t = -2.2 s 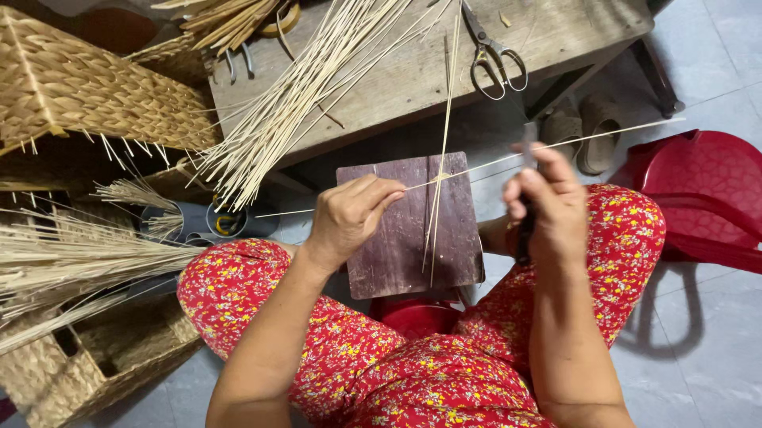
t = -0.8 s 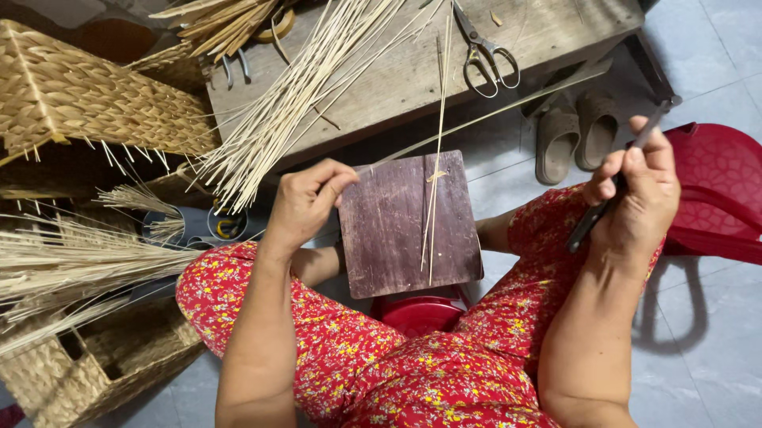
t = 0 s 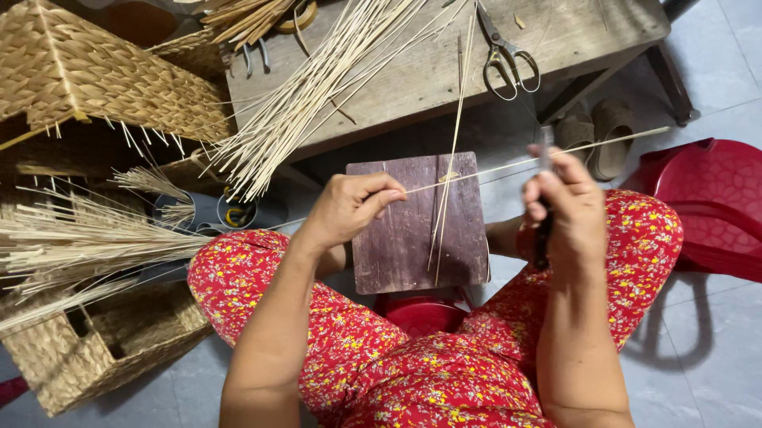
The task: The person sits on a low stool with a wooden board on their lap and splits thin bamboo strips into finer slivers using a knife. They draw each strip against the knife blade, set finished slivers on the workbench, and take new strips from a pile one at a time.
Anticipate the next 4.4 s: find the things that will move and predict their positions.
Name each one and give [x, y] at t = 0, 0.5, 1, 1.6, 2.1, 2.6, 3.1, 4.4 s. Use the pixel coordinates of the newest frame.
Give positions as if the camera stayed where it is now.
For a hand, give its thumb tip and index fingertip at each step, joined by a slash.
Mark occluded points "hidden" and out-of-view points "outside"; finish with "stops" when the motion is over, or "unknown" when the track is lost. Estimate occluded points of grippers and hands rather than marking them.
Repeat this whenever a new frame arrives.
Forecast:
black-handled knife: [544, 196] [490, 211] [519, 202] [538, 199] [510, 203] [615, 189] [447, 249] [465, 229]
thin bamboo strip: [462, 177] [446, 172] [455, 175] [439, 158] [450, 178] [373, 161] [345, 162] [447, 189]
left hand: [398, 194]/[401, 195] [407, 190]/[410, 191] [397, 195]/[400, 197] [388, 184]/[390, 186] [397, 197]/[400, 200] [358, 173]/[366, 173] [329, 158]/[326, 154] [425, 209]/[436, 219]
right hand: [543, 174]/[538, 152] [489, 202]/[485, 166] [515, 179]/[511, 153] [540, 178]/[540, 139] [509, 181]/[504, 159] [633, 158]/[640, 132] [433, 229]/[410, 215] [455, 210]/[443, 185]

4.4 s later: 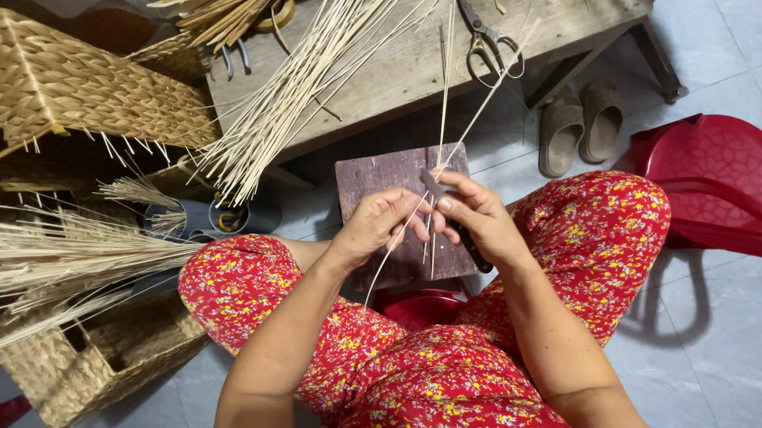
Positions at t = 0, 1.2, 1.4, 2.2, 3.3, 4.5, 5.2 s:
black-handled knife: [455, 220] [548, 198] [451, 224] [573, 181] [560, 193] [543, 199] [464, 218]
thin bamboo strip: [435, 181] [419, 178] [437, 184] [412, 179] [404, 184] [399, 179] [450, 178]
left hand: [413, 203]/[425, 212] [390, 208]/[394, 216] [407, 214]/[409, 224] [376, 214]/[380, 223] [379, 212]/[382, 220] [381, 206]/[387, 211] [417, 210]/[420, 212]
right hand: [443, 202]/[430, 178] [551, 166]/[549, 128] [441, 208]/[429, 183] [572, 154]/[568, 125] [561, 160]/[556, 131] [547, 163]/[541, 135] [453, 199]/[439, 177]

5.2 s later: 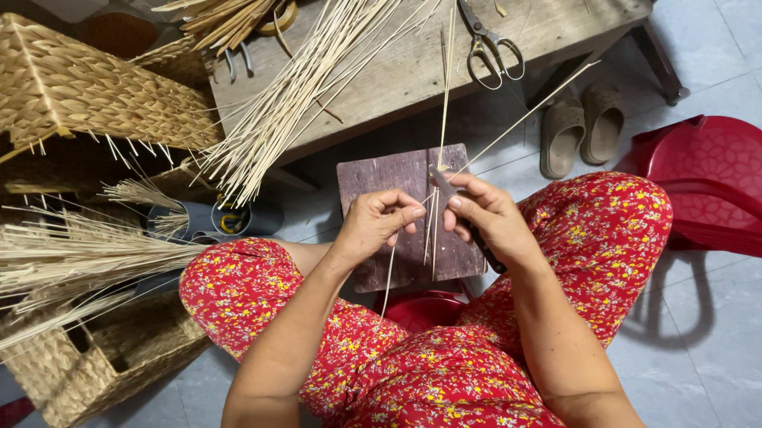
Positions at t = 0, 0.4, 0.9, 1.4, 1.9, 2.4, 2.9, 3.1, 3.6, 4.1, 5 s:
black-handled knife: [464, 219] [553, 185] [456, 224] [514, 195] [511, 211] [491, 204] [561, 186] [464, 223] [474, 215] [488, 207] [583, 180]
thin bamboo strip: [450, 178] [435, 190] [440, 175] [434, 190] [415, 182] [433, 192] [408, 184] [429, 182] [437, 188] [440, 188] [423, 173]
left hand: [418, 211]/[421, 212] [390, 214]/[391, 217] [411, 206]/[412, 205] [396, 214]/[394, 219] [396, 206]/[397, 208] [401, 215]/[399, 218] [385, 208]/[384, 213] [401, 210]/[399, 213] [400, 214]/[398, 216] [403, 219]/[404, 221] [386, 203]/[394, 198]
right hand: [454, 199]/[440, 178] [556, 158]/[549, 134] [445, 206]/[432, 182] [511, 172]/[500, 151] [501, 185]/[495, 152] [484, 183]/[472, 162] [563, 157]/[559, 128] [457, 207]/[447, 173] [464, 196]/[450, 174] [481, 187]/[467, 164] [590, 153]/[589, 123]

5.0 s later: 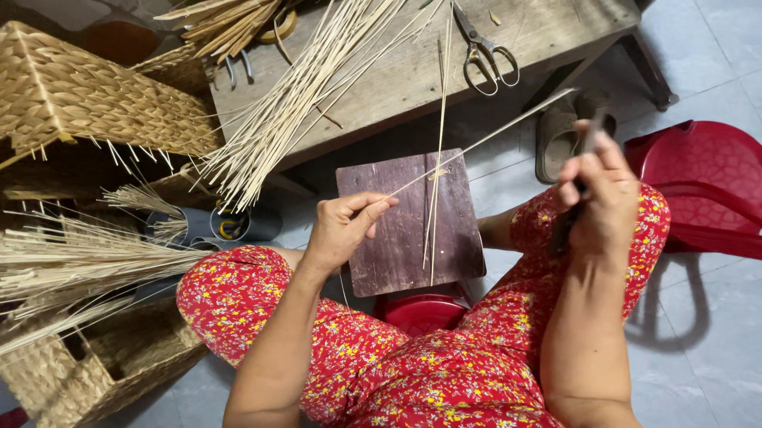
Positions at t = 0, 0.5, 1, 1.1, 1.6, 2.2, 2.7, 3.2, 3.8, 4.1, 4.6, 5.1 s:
black-handled knife: [579, 181] [481, 213] [562, 182] [517, 205] [510, 195] [465, 221] [547, 188] [449, 231] [564, 178] [498, 210] [547, 175] [442, 250]
thin bamboo strip: [423, 176] [434, 187] [416, 174] [426, 178] [434, 185] [439, 190] [430, 197] [446, 189] [421, 198] [420, 193] [416, 189] [341, 157]
left hand: [386, 206]/[394, 201] [400, 209]/[406, 203] [383, 204]/[390, 198] [390, 202]/[397, 196] [394, 206]/[401, 200] [412, 214]/[427, 221] [389, 218]/[400, 233] [409, 217]/[420, 232] [379, 217]/[389, 232] [394, 213]/[404, 228] [379, 207]/[390, 222] [325, 166]/[332, 156]
right hand: [585, 154]/[583, 126] [473, 186]/[462, 165] [563, 155]/[561, 129] [512, 175]/[509, 144] [508, 172]/[498, 151] [455, 212]/[442, 178] [551, 163]/[542, 141] [440, 214]/[425, 190] [571, 151]/[561, 136] [488, 189]/[480, 157] [550, 146]/[539, 134] [422, 226]/[403, 208]

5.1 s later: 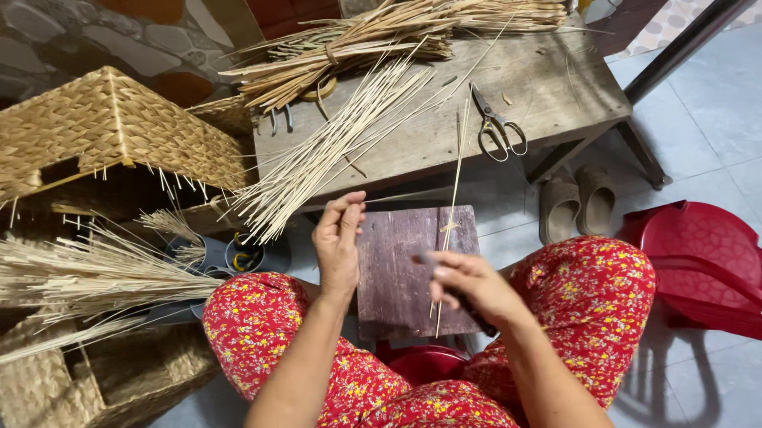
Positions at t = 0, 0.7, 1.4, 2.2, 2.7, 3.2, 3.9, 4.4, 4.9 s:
black-handled knife: [455, 294] [474, 240] [540, 231] [471, 290] [566, 258] [461, 307] [538, 257] [543, 254] [535, 255]
thin bamboo strip: [371, 201] [442, 227] [430, 258] [425, 279] [359, 315] [428, 292] [402, 234] [434, 211] [434, 211]
left hand: [357, 207]/[363, 199] [411, 246]/[426, 245] [377, 295]/[386, 300] [386, 331]/[396, 332] [340, 360]/[352, 363] [397, 347]/[410, 359] [403, 256]/[411, 248] [438, 222]/[429, 207] [464, 289]/[480, 257]
right hand: [438, 269]/[421, 252] [468, 219]/[455, 204] [538, 211]/[531, 194] [460, 275]/[443, 257] [567, 233]/[560, 207] [445, 289]/[429, 279] [541, 233]/[527, 216] [543, 230]/[532, 217] [535, 234]/[524, 219]

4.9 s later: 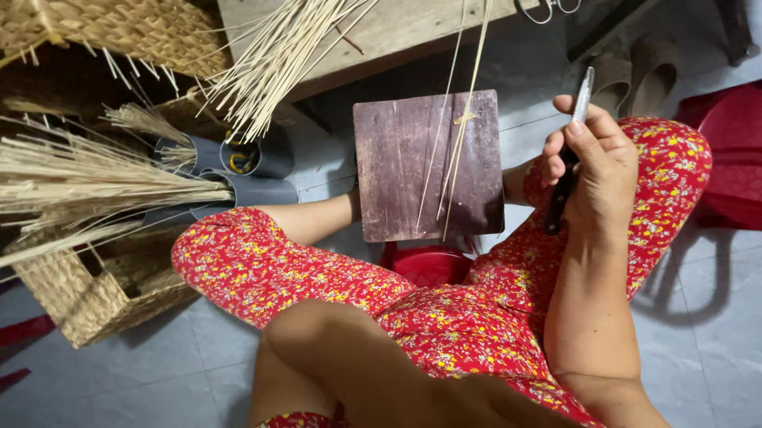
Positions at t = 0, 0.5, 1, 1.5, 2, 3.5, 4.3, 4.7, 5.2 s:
black-handled knife: [570, 150] [564, 151] [565, 125] [481, 37] [490, 45] [527, 20] [615, 7] outside [506, 77]
thin bamboo strip: hidden hidden hidden hidden hidden outside [470, 8] [391, 3] [488, 20]
left hand: [469, 202]/[497, 154] [436, 190]/[459, 164] [325, 74]/[328, 65] [318, 60]/[310, 53] [320, 25]/[314, 24] [397, 24]/[402, 19] [382, 49]/[392, 47] [368, 22]/[377, 26] [444, 47]/[450, 47]
right hand: [575, 121]/[563, 102] [568, 123]/[557, 105] [567, 98]/[553, 68] [460, 7]/outside [470, 14]/[454, 3] outside outside outside [495, 50]/[477, 25]

